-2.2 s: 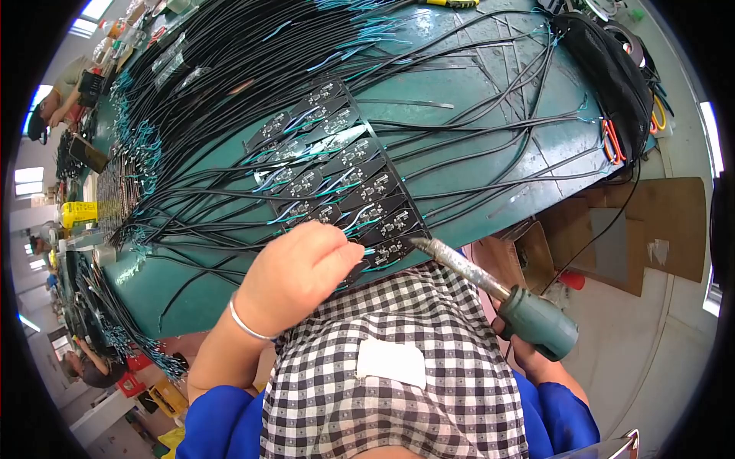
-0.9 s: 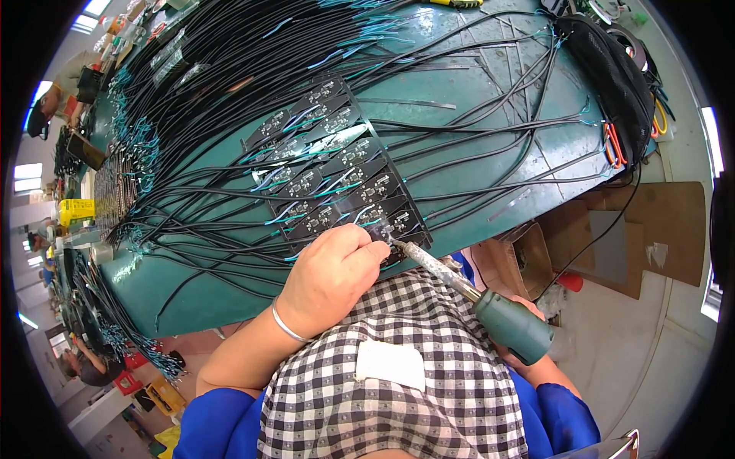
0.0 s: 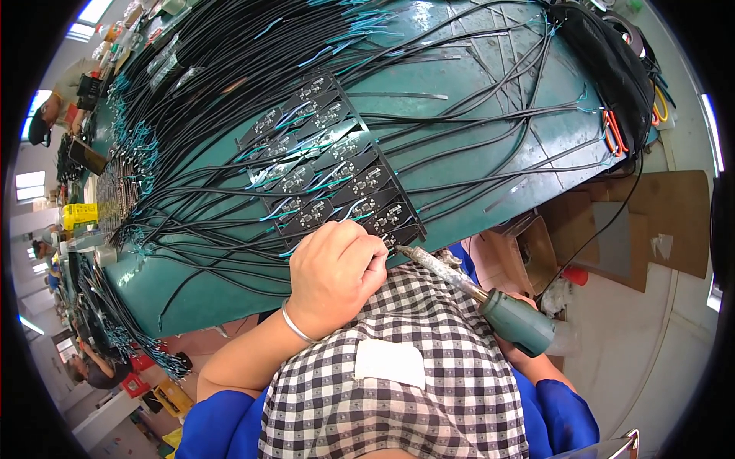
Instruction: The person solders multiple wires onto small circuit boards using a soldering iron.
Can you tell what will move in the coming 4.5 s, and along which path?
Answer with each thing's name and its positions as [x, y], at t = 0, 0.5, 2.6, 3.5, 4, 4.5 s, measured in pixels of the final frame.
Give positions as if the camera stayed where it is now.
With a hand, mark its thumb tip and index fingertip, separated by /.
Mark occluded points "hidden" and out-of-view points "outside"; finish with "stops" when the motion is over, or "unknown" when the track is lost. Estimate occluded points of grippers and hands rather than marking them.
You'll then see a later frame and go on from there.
green soldering gun: [503, 312] [495, 315] [632, 319] [582, 206] [580, 207] [530, 217]
black circuit board panel with wires: hidden hidden [131, 122] [371, 183] [374, 192] [378, 191]
left hand: [372, 257]/[376, 253] [371, 258]/[375, 254] outside [314, 157]/[322, 144] [296, 150]/[268, 114] [306, 145]/[284, 129]
right hand: [482, 328]/[488, 304] [477, 334]/[481, 306] [602, 340]/[619, 282] [561, 235]/[550, 188] [563, 236]/[554, 197] [512, 254]/[515, 196]

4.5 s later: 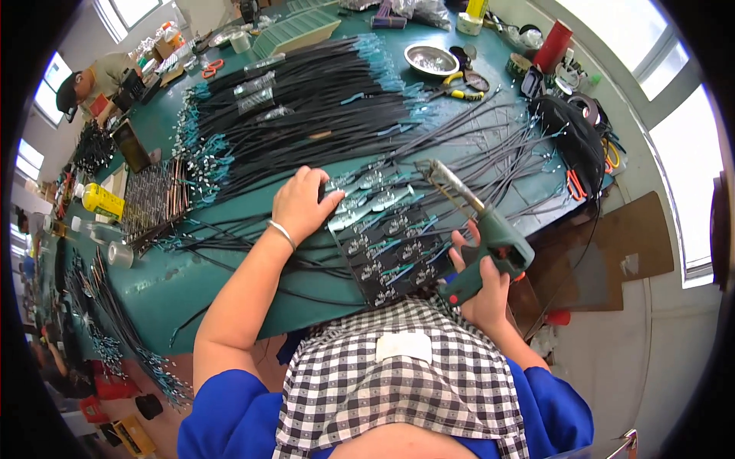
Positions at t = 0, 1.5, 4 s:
green soldering gun: [496, 232] [571, 218] [542, 185]
black circuit board panel with wires: [387, 235] [352, 239] [352, 239]
bunch of black wires with blue tips: hidden [386, 165] [42, 212]
left hand: [339, 195]/[323, 183] [401, 162]/[405, 147] [60, 133]/[61, 129]
right hand: [487, 256]/[485, 223] [564, 239]/[548, 221] [536, 212]/[514, 190]

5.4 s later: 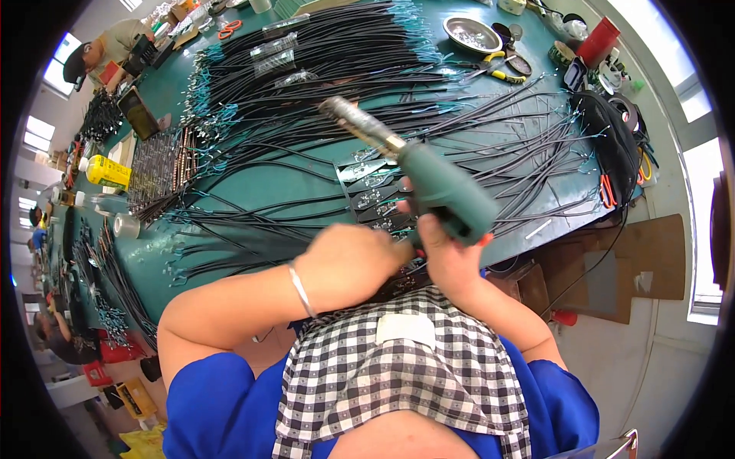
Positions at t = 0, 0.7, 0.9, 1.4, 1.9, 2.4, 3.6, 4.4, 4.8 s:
green soldering gun: [427, 174] [513, 217] [516, 216] [499, 223] [481, 242] [471, 237] [482, 246] [472, 234] [458, 204]
bunch of black wires with blue tips: [258, 246] [247, 201] [242, 192] [239, 185] [242, 187] stops
left hand: [382, 256]/[376, 250] [344, 218]/[352, 202] [338, 211]/[345, 195] [341, 192]/[348, 175] [346, 195]/[355, 180] [346, 197]/[354, 180] [346, 204]/[357, 185] [346, 201]/[351, 189] [346, 201]/[350, 191]
right hand: [418, 215]/[422, 187] [518, 242]/[492, 224] [509, 242]/[489, 227] [477, 257]/[465, 237] [461, 281]/[457, 256] [456, 274]/[452, 251] [463, 284]/[459, 260] [464, 273]/[457, 245] [467, 243]/[458, 213]

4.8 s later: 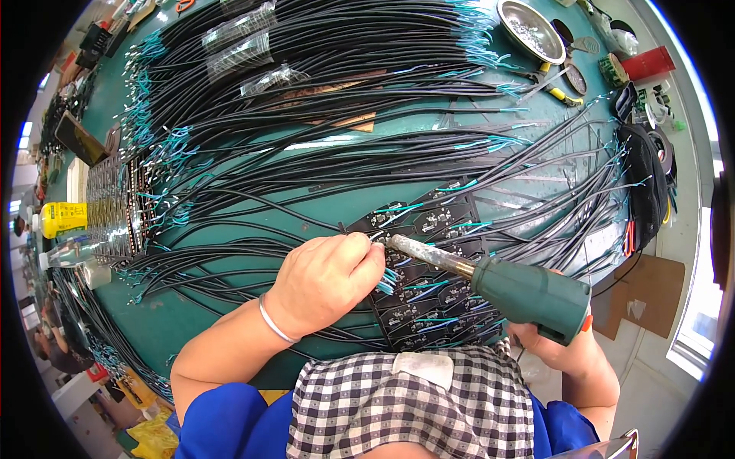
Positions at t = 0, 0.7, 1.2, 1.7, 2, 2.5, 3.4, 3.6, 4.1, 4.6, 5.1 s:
green soldering gun: [505, 287] [572, 281] [560, 308] [535, 326] [516, 324] [505, 317] [526, 323] [529, 324] [508, 328] [506, 329] [548, 328]
bunch of black wires with blue tips: [226, 259] [227, 261] [220, 264] [239, 279] [244, 278] [243, 278] [243, 279] [246, 277] [250, 277] [247, 276] [245, 274]
left hand: [366, 263]/[373, 254] [363, 264]/[371, 254] [359, 273]/[382, 254] [378, 283]/[386, 274] [371, 278]/[385, 271] [369, 280]/[388, 268] [372, 278]/[389, 267] [378, 278]/[389, 271] [382, 283]/[384, 284] [381, 284]/[385, 283] [381, 276]/[381, 275]
right hand: [507, 333]/[505, 302] [548, 328]/[543, 283] [541, 345]/[529, 298] [508, 350]/[502, 328] [491, 355]/[491, 332] [487, 351]/[485, 330] [501, 349]/[497, 329] [502, 350]/[498, 334] [491, 360]/[493, 336] [496, 362]/[500, 333] [526, 358]/[518, 317]

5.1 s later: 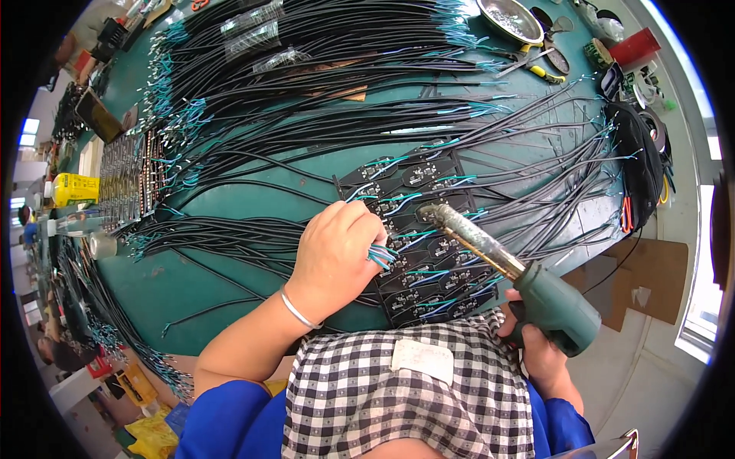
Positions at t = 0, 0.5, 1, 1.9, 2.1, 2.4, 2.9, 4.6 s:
green soldering gun: [546, 294] [534, 304] [521, 316] [509, 322] [540, 313] [516, 316] [532, 310] [502, 307]
bunch of black wires with blue tips: [241, 234] [241, 246] [257, 256] [259, 257] [259, 258] [260, 256] stops
left hand: [373, 243]/[372, 239] [366, 273]/[382, 262] [387, 287]/[394, 275] [386, 287]/[394, 273] [384, 286]/[395, 273] [384, 286]/[395, 273] [386, 286]/[392, 273] [386, 268]/[382, 270]
right hand: [524, 325]/[513, 286] [514, 333]/[503, 298] [499, 343]/[496, 326] [499, 346]/[503, 321] [507, 344]/[506, 326] [498, 343]/[498, 325] [502, 341]/[499, 320] [491, 331]/[491, 309]

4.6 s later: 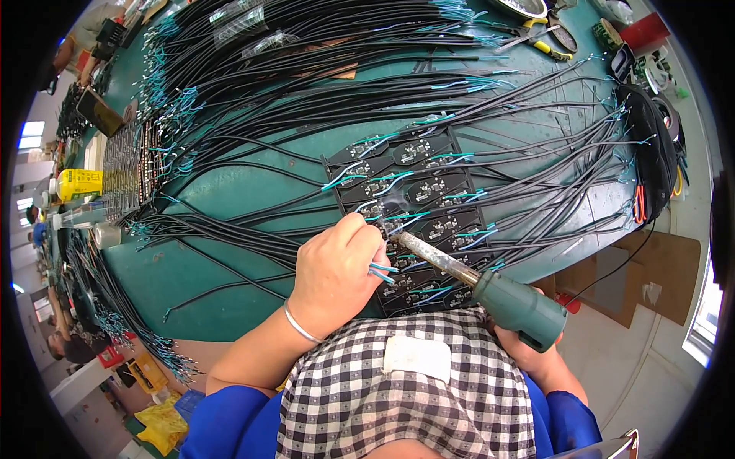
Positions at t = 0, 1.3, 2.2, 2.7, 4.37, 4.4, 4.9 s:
green soldering gun: [503, 298] [535, 296] [529, 326] [513, 335] [513, 326] stops
bunch of black wires with blue tips: [246, 235] [224, 238] [254, 261] [260, 262] stops
left hand: [378, 253]/[372, 255] [343, 247]/[358, 233] [386, 299]/[394, 289] [389, 300]/[400, 288] [385, 285]/[394, 278] stops
right hand: [491, 325]/[492, 300] [512, 326]/[507, 291] [505, 346]/[504, 319] [494, 355]/[499, 333] [494, 337]/[500, 318] [493, 338]/[499, 319] [489, 337]/[490, 320]

